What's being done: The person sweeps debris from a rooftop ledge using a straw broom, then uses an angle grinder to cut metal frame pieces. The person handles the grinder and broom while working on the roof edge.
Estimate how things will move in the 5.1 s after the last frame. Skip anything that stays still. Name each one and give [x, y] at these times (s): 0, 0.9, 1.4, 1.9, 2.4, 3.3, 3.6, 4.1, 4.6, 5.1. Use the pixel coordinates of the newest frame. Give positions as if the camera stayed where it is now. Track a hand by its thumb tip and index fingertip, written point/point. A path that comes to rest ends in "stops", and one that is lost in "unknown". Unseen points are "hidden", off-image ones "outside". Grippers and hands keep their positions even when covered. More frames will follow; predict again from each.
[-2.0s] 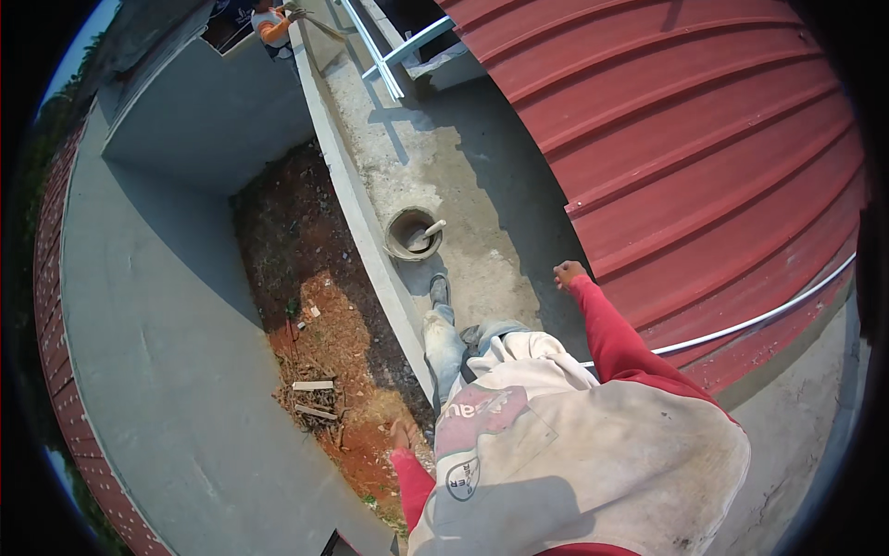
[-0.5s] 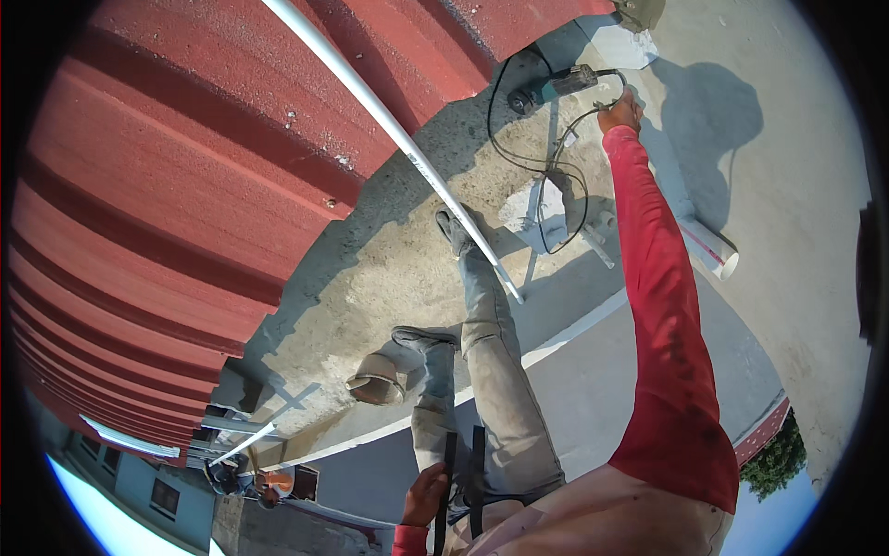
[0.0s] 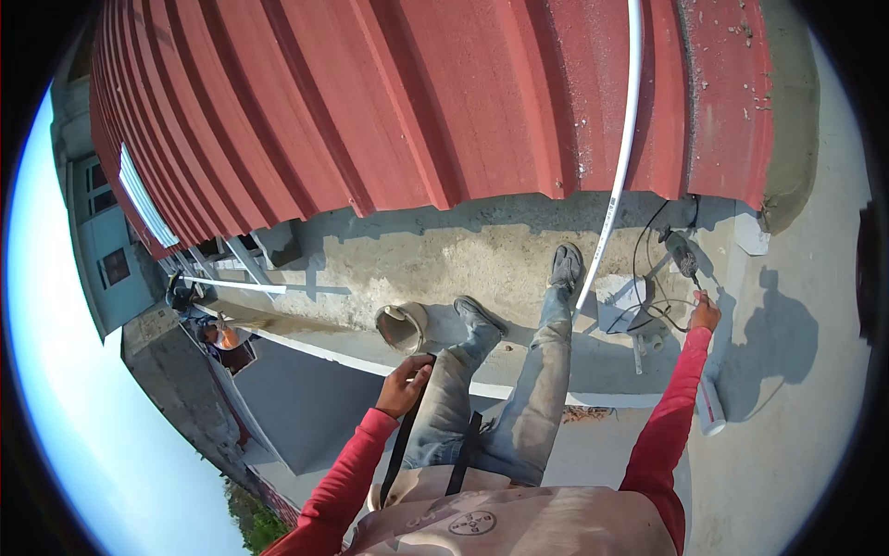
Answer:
teal corded angle grinder: [681, 254] [302, 359] [257, 451] [241, 430] [204, 424] [191, 401] [206, 401] [206, 391] [186, 378] [175, 365]
left hand: [421, 371]/[421, 362] [281, 346]/[297, 344] [246, 446]/[253, 441] [235, 428]/[241, 421] [199, 425]/[202, 412] [187, 397]/[191, 394] [204, 397]/[207, 401] [204, 389]/[208, 392] [183, 376]/[188, 378] [173, 363]/[178, 365]
right hand: [693, 281]/[684, 285] [309, 459]/[315, 442] [166, 365]/[160, 348] [64, 377]/[63, 380] [158, 387]/[158, 389] [109, 385]/[114, 380] [75, 340]/[81, 338] [97, 304]/[100, 306] [120, 287]/[124, 285] [109, 287]/[113, 280]

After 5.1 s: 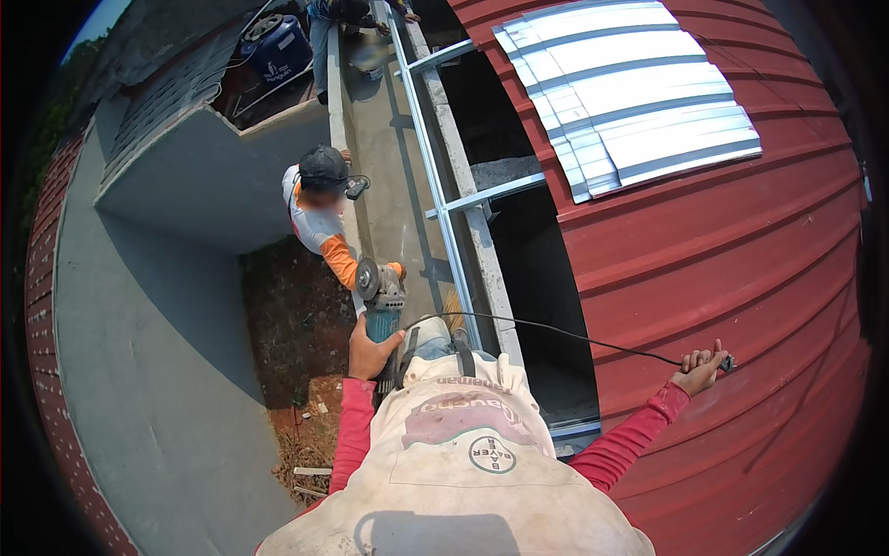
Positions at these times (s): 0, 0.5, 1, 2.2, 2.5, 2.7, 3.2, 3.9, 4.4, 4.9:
teal corded angle grinder: [383, 314] [399, 319] [385, 342] [302, 220] [311, 188] [326, 158] [354, 89] [392, 48] [403, 46] [367, 66]
left hand: [401, 332]/[381, 316] [417, 343]/[387, 318] [399, 363]/[374, 338] [312, 232]/[300, 225] [319, 198]/[306, 189] [330, 168]/[318, 158] [358, 96]/[351, 90] [397, 46]/[400, 58] [403, 41]/[412, 56] [373, 61]/[377, 72]
right hand: [728, 351]/[717, 338] [703, 351]/[695, 348] [658, 293]/[649, 296] [561, 172]/[557, 182] [547, 145]/[542, 156] [530, 114]/[527, 124] [519, 73]/[518, 84] [417, 64]/[419, 77] [426, 61]/[425, 71] [414, 119]/[411, 127]

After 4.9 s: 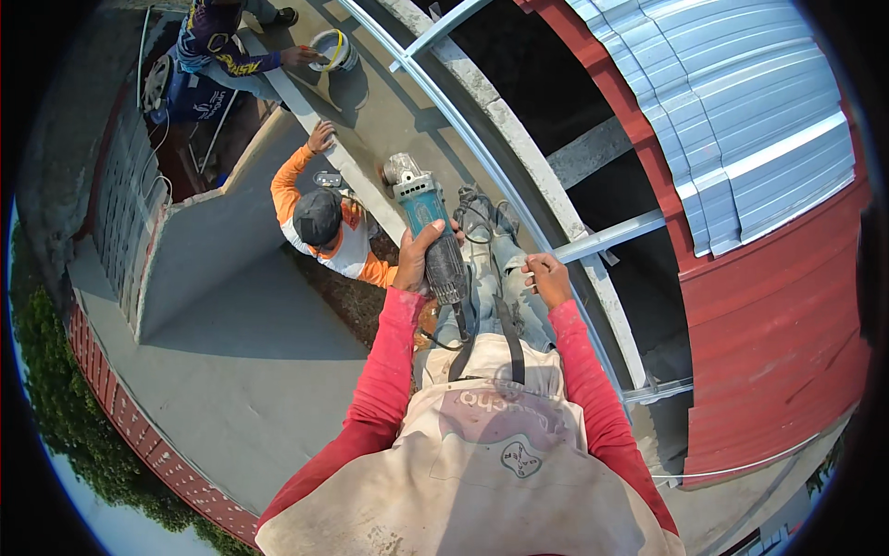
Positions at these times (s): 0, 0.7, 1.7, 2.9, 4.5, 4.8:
teal corded angle grinder: [429, 227] [435, 239] [460, 317] [393, 309] [294, 186] [296, 177]
straw hand broom: [570, 331] [570, 331] [559, 326] [491, 190] [373, 72] [382, 65]
left hand: [440, 222]/[452, 223] [437, 219]/[446, 234] [471, 318]/[450, 321] [395, 306]/[406, 312] [290, 181]/[306, 187] [291, 170]/[309, 180]
right hand: [531, 257]/[527, 262] [548, 347]/[544, 348] [541, 358]/[544, 361] [524, 267]/[534, 242] [365, 89]/[371, 69] [378, 87]/[385, 73]

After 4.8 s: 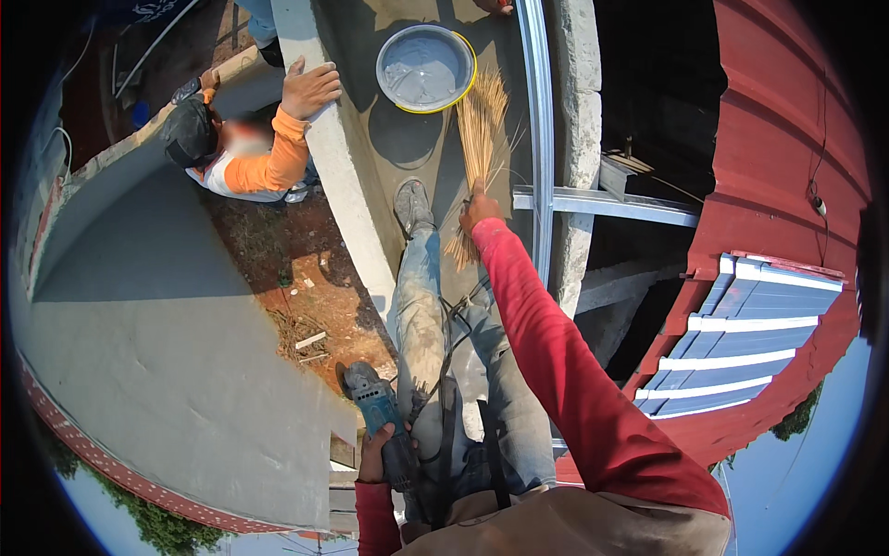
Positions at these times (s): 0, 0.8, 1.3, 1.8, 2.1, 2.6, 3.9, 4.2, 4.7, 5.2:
teal corded angle grinder: [381, 417] [385, 430] [408, 438] [428, 445] [392, 438] [374, 425] [414, 445] [458, 471] [476, 481] [470, 481]
straw hand broom: [478, 156] [481, 296] [435, 199] [468, 203] [503, 308] [485, 239] [462, 268] [453, 245] [469, 359] [480, 397]
left hand: [384, 423]/[400, 421] [386, 431]/[405, 432] [412, 441]/[423, 437] [436, 451]/[440, 447] [397, 443]/[407, 444] [380, 428]/[387, 433] [417, 446]/[426, 443] [460, 471]/[468, 466] [480, 482]/[490, 478] [472, 484]/[482, 478]
right hand: [466, 209]/[481, 183] [493, 331]/[487, 301] [463, 250]/[458, 229] [461, 266]/[473, 232] [498, 351]/[506, 335] [485, 301]/[486, 278] [495, 330]/[493, 293] [475, 285]/[470, 261] [501, 391]/[490, 369] [497, 427]/[495, 406]

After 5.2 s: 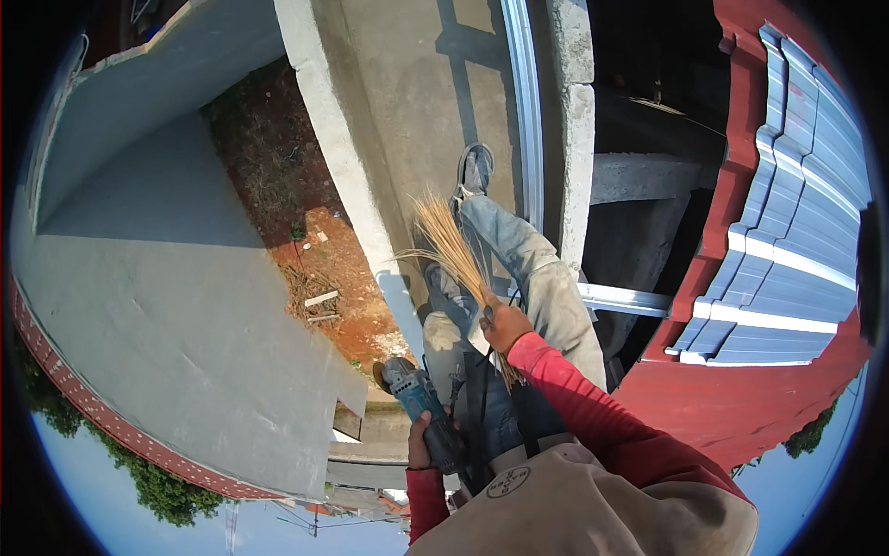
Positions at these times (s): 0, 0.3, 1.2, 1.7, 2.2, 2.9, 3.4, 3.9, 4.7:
teal corded angle grinder: [421, 407] [418, 405] [380, 385] [434, 338] [464, 209] [501, 261] [500, 273] [498, 224] [490, 335]
straw hand broom: [461, 264] [494, 116] [513, 242] [507, 240] [463, 294] [452, 408] [469, 401] [451, 369] [498, 321]
left hand: [421, 412]/[445, 410] [418, 409]/[435, 408] [382, 390]/[385, 383] [451, 346]/[420, 342] [489, 230]/[439, 235] [524, 284]/[484, 263] [526, 297]/[489, 264] [522, 252]/[472, 236] [504, 355]/[456, 337]
right hand: [485, 324]/[485, 286] [473, 152]/[495, 129] [491, 283]/[511, 266] [477, 285]/[488, 284] [415, 327]/[416, 326] [440, 368]/[434, 367] [440, 359]/[428, 360] [425, 389]/[412, 388] [479, 340]/[472, 346]

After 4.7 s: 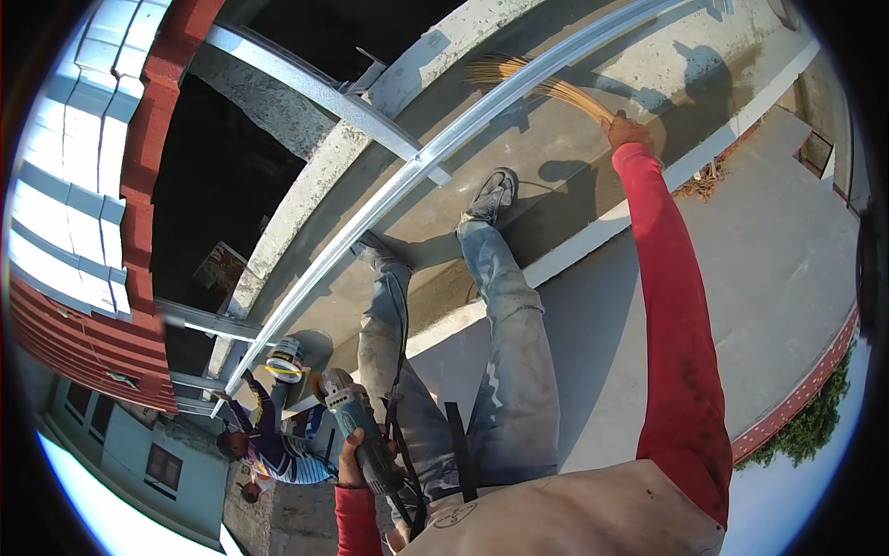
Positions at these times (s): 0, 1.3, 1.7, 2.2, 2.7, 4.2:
teal corded angle grinder: [357, 424] [401, 439] [369, 439] [379, 396] [330, 338] [387, 313]
straw hand broom: [563, 93] [563, 70] [732, 122] [757, 241] [701, 232] [719, 112]
left hand: [351, 434]/[376, 431] [410, 449]/[417, 444] [375, 429]/[389, 429] [378, 393]/[394, 394] [325, 325]/[354, 346] [388, 304]/[403, 332]
right hand: [602, 119]/[621, 123] [603, 89]/[615, 85] [708, 136]/[707, 146] [691, 251]/[693, 255] [624, 280]/[619, 285] [724, 121]/[722, 129]

